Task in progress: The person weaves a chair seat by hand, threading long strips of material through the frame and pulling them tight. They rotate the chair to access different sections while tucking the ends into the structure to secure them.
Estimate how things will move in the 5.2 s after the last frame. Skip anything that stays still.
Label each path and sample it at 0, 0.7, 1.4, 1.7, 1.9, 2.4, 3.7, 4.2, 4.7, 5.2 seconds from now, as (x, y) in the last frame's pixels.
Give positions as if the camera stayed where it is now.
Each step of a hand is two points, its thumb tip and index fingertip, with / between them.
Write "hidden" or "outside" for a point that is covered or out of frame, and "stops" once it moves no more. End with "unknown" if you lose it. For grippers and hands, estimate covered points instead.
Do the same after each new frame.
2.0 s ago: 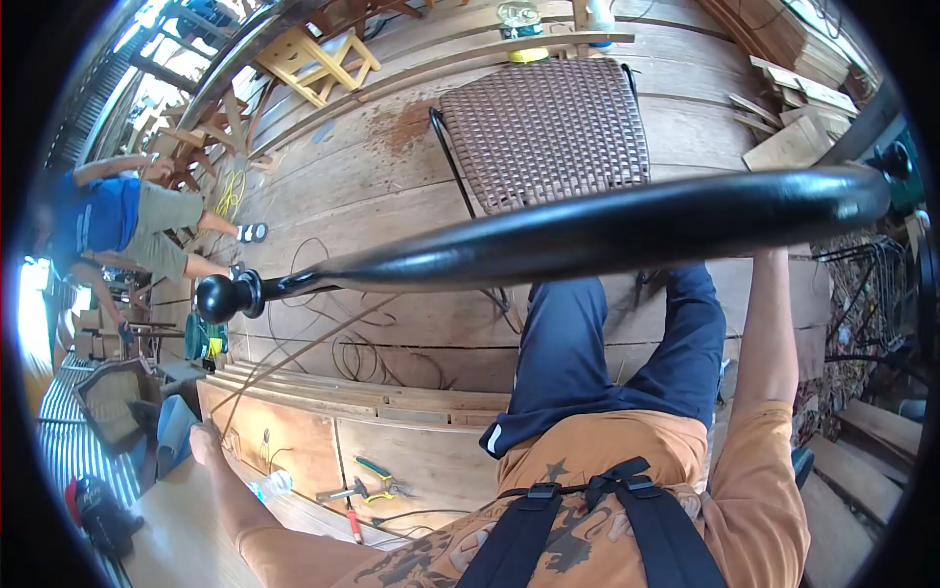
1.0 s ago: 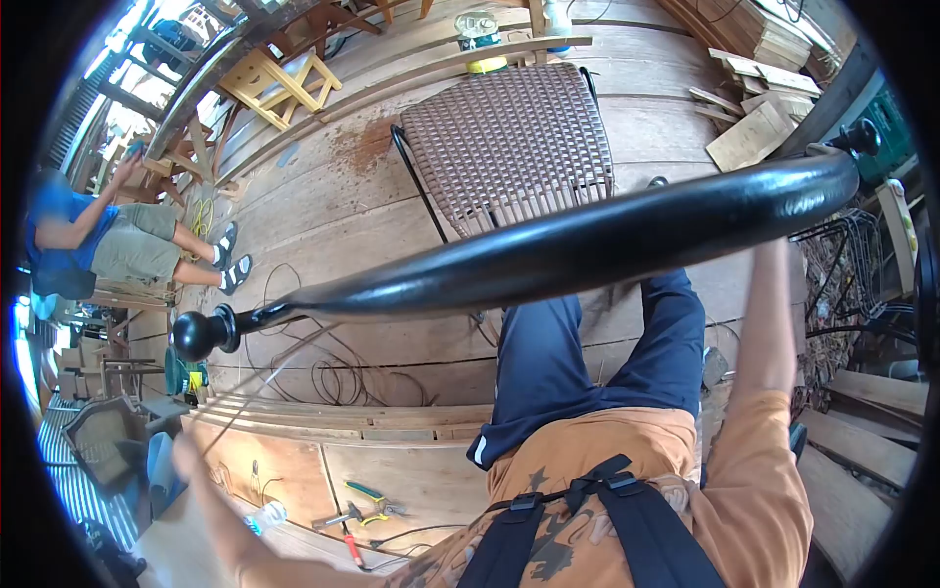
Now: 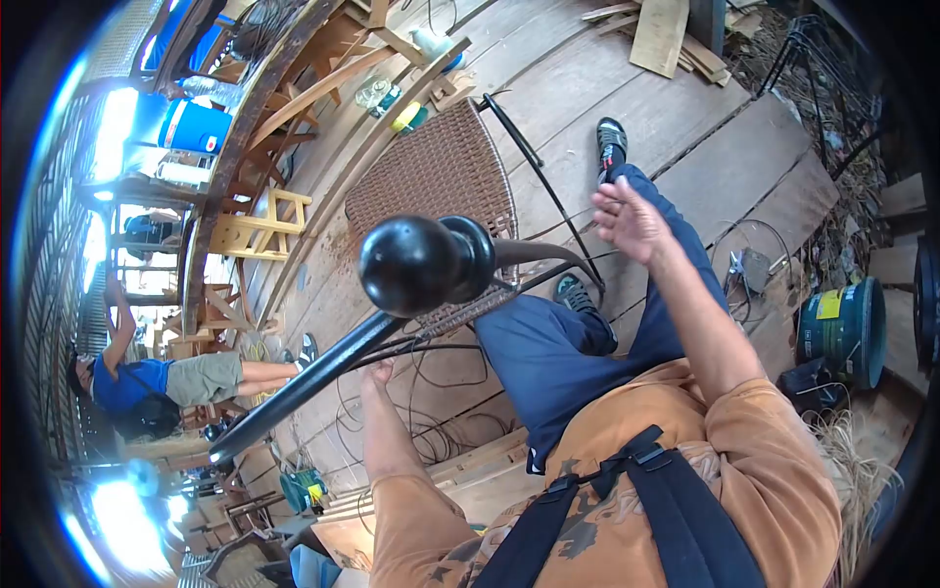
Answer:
black metal chair with brown woven seat: (433, 198) (433, 198) (451, 213) (446, 207) (450, 206) (445, 213) (463, 189) (493, 184) (496, 172) (506, 167)
long brown weaving strip: (404, 353) (352, 412) (539, 241) (524, 214) (526, 223) (509, 232) (499, 241) (496, 207) (494, 215) (539, 176)
left hand: (373, 333)/(380, 327) (321, 444)/(316, 446) (478, 294)/(473, 286) (484, 289)/(478, 274) (511, 296)/(493, 268) (520, 293)/(482, 263) (531, 238)/(529, 247) (492, 215)/(511, 244) (483, 222)/(498, 249) (528, 179)/(543, 200)
right hand: (624, 178)/(605, 191) (609, 256)/(609, 253) (556, 244)/(548, 243) (536, 212)/(532, 220) (534, 228)/(540, 238) (527, 215)/(518, 225) (494, 215)/(493, 229) (577, 222)/(575, 245) (577, 217)/(578, 235) (614, 174)/(610, 178)

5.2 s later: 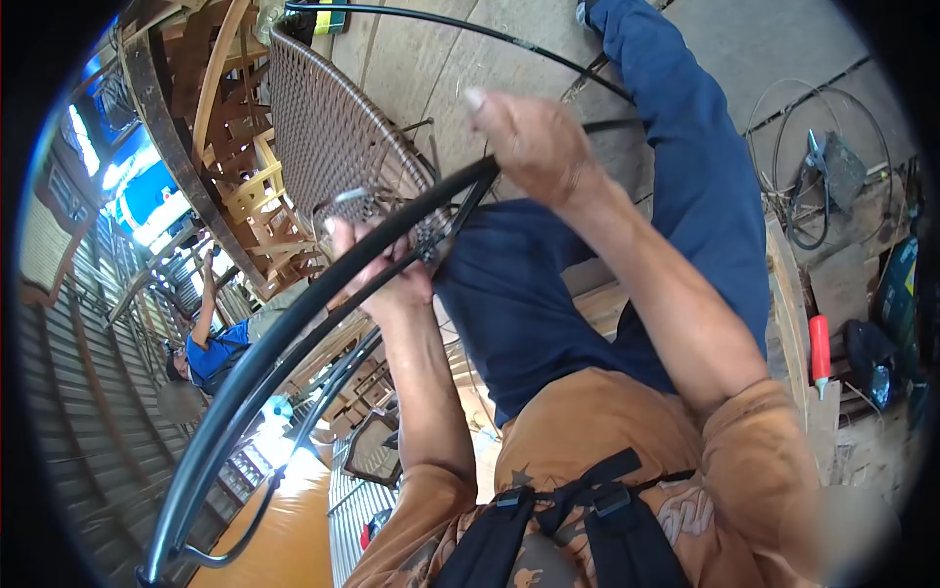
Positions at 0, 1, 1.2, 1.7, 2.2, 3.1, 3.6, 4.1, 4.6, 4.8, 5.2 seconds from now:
black metal chair with brown woven seat: (338, 154) (316, 154) (317, 248) (323, 240) (389, 266) (414, 265) (330, 222) (348, 211) (316, 291) (334, 249) (338, 245)
long brown weaving strip: (347, 197) (359, 190) (356, 209) (414, 237) (396, 380) (428, 303) (348, 345) (385, 322) (388, 317) (387, 319) (394, 316)
left hand: (330, 220)/(358, 246) (352, 222)/(390, 252) (344, 233)/(388, 259) (358, 262)/(395, 231) (379, 336)/(388, 322) (408, 306)/(419, 299) (360, 348)/(374, 342) (361, 316)/(382, 326) (368, 318)/(387, 326) (369, 319)/(388, 328) (373, 311)/(390, 320)
right hand: (474, 119)/(480, 117) (543, 57)/(545, 69) (559, 171)/(560, 145) (483, 233)/(453, 173) (447, 244)/(437, 188) (430, 215)/(450, 202) (428, 225)/(458, 221) (444, 211)/(475, 212) (427, 349)/(390, 327) (448, 298)/(402, 274) (451, 296)/(415, 272)

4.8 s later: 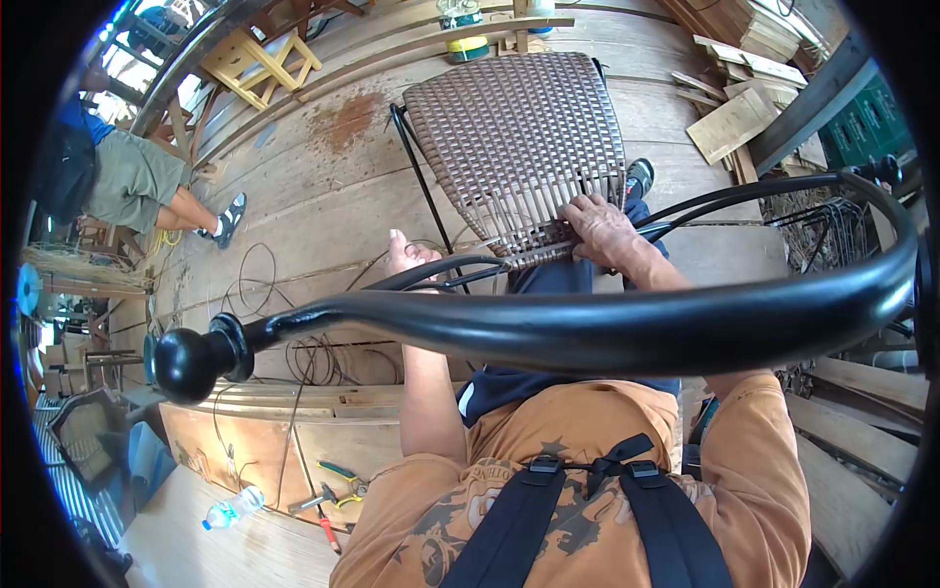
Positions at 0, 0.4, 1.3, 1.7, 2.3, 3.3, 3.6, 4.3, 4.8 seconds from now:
long brown weaving strip: (416, 245) (415, 251) (340, 307) (336, 314) (479, 330) (357, 309) (353, 315) (611, 237) (606, 230)
left hand: (389, 231)/(404, 256) (394, 229)/(405, 252) (396, 235)/(414, 252) (407, 241)/(415, 253) (474, 331)/(461, 335) (585, 253)/(581, 221) (586, 253)/(579, 223) (599, 247)/(603, 219) (605, 244)/(607, 215)
right hand: (581, 254)/(564, 216) (577, 256)/(564, 224) (538, 261)/(527, 232) (536, 260)/(514, 235) (584, 200)/(583, 193) (598, 209)/(599, 212) (599, 211)/(600, 216) (658, 228)/(648, 232) (629, 210)/(632, 227)

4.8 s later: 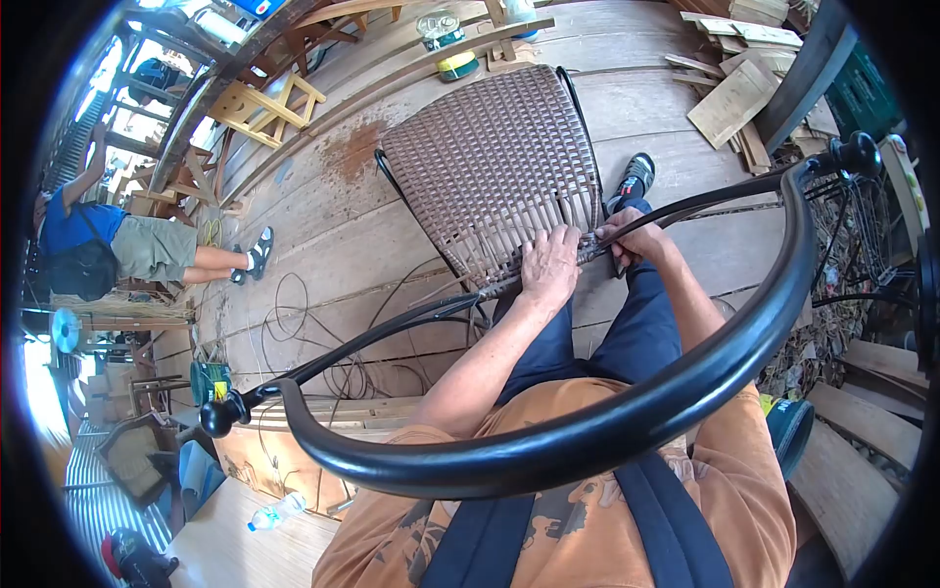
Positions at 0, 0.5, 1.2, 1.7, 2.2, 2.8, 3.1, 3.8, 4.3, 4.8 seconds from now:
black metal chair with brown woven seat: (495, 176) (497, 176) (464, 201) (410, 126) (403, 92) (405, 152) (432, 171) (472, 182) (465, 177) (469, 175)
long brown weaving strip: (599, 240) (599, 242) (416, 345) (416, 345) (547, 192) (559, 225) (560, 231) (568, 217) (556, 237) (565, 217)
left hand: (576, 266)/(574, 237) (573, 291)/(569, 259) (213, 371)/(263, 346) (280, 262)/(334, 228) (475, 44)/(496, 75) (712, 106)/(682, 120) (724, 125)/(696, 128) (593, 321)/(576, 324) (565, 199)/(560, 172) (565, 200)/(563, 172)
right hand: (604, 225)/(610, 242) (612, 235)/(610, 234) (585, 180)/(580, 177) (480, 43)/(492, 52) (557, 182)/(558, 179) (604, 212)/(614, 172) (606, 263)/(624, 233) (583, 246)/(578, 259) (590, 262)/(580, 247) (569, 231)/(571, 236)

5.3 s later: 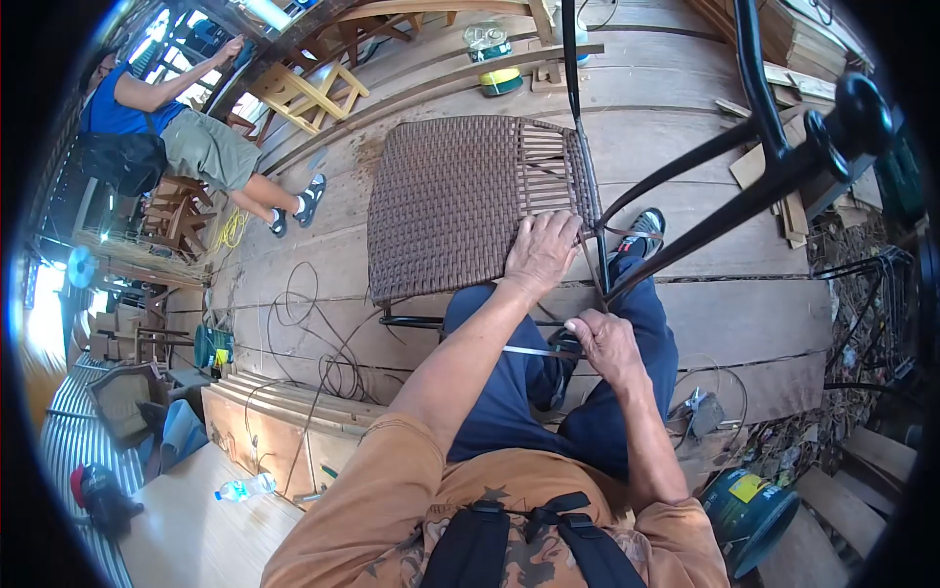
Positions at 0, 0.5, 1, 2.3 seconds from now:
black metal chair with brown woven seat: (482, 206) (477, 188) (467, 183) (463, 193)
long brown weaving strip: (593, 287) (576, 262) (567, 257) (485, 311)
left hand: (573, 253)/(579, 219) (546, 129)/(560, 170) (540, 129)/(567, 170) (577, 322)/(570, 325)
right hand: (574, 320)/(587, 332) (594, 313)/(596, 335) (578, 319)/(584, 332) (629, 338)/(611, 351)

